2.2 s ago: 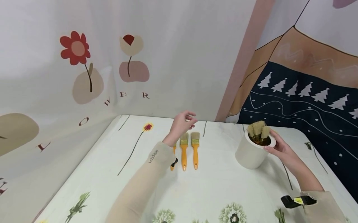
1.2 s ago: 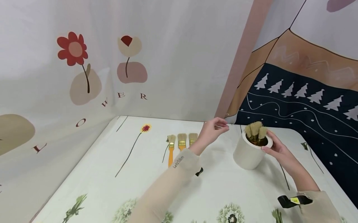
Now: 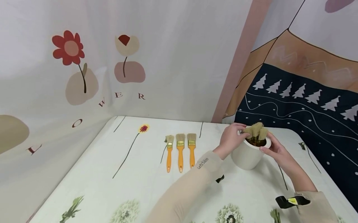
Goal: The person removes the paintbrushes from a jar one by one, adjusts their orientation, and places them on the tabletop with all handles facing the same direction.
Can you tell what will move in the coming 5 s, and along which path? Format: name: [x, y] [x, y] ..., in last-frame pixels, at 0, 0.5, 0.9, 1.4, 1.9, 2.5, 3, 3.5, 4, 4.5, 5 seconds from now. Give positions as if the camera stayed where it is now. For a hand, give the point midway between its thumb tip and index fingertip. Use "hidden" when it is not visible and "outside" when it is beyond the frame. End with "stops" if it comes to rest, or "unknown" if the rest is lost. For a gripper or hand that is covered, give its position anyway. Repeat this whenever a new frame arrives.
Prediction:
narrow orange-handled paintbrush: [248, 136] [249, 134] [246, 128] [241, 118] [228, 114] [204, 118] [184, 120] [170, 127] [161, 133] [159, 141] [159, 148]
left hand: [244, 133] [245, 125] [240, 116] [232, 105] [218, 101] [192, 101] [173, 104] [160, 109] [151, 115] [152, 123] [154, 131]

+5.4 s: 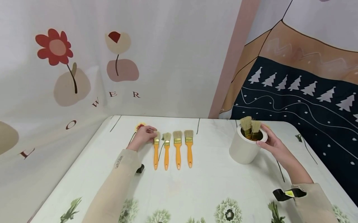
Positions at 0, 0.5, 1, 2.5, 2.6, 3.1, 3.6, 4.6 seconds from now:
left hand: [152, 133] [149, 131] [151, 125] [211, 117] [217, 117] [238, 124] [242, 128] [244, 117]

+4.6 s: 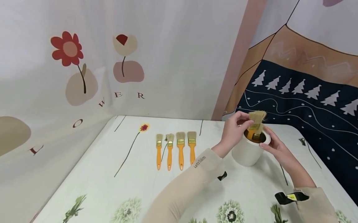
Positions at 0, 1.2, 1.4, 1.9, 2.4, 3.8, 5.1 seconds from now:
wide orange-handled paintbrush: [253, 128] [217, 107] [206, 107] [178, 107] [160, 115] [149, 145] hidden
left hand: [248, 119] [204, 95] [193, 94] [164, 94] [146, 101] [141, 130] [169, 118]

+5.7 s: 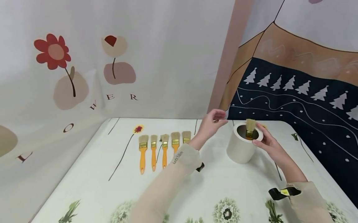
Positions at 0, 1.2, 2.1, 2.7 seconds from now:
narrow orange-handled paintbrush: [249, 132] [252, 132] [178, 112] [133, 139]
left hand: [222, 116] [248, 123] [165, 91] [123, 119]

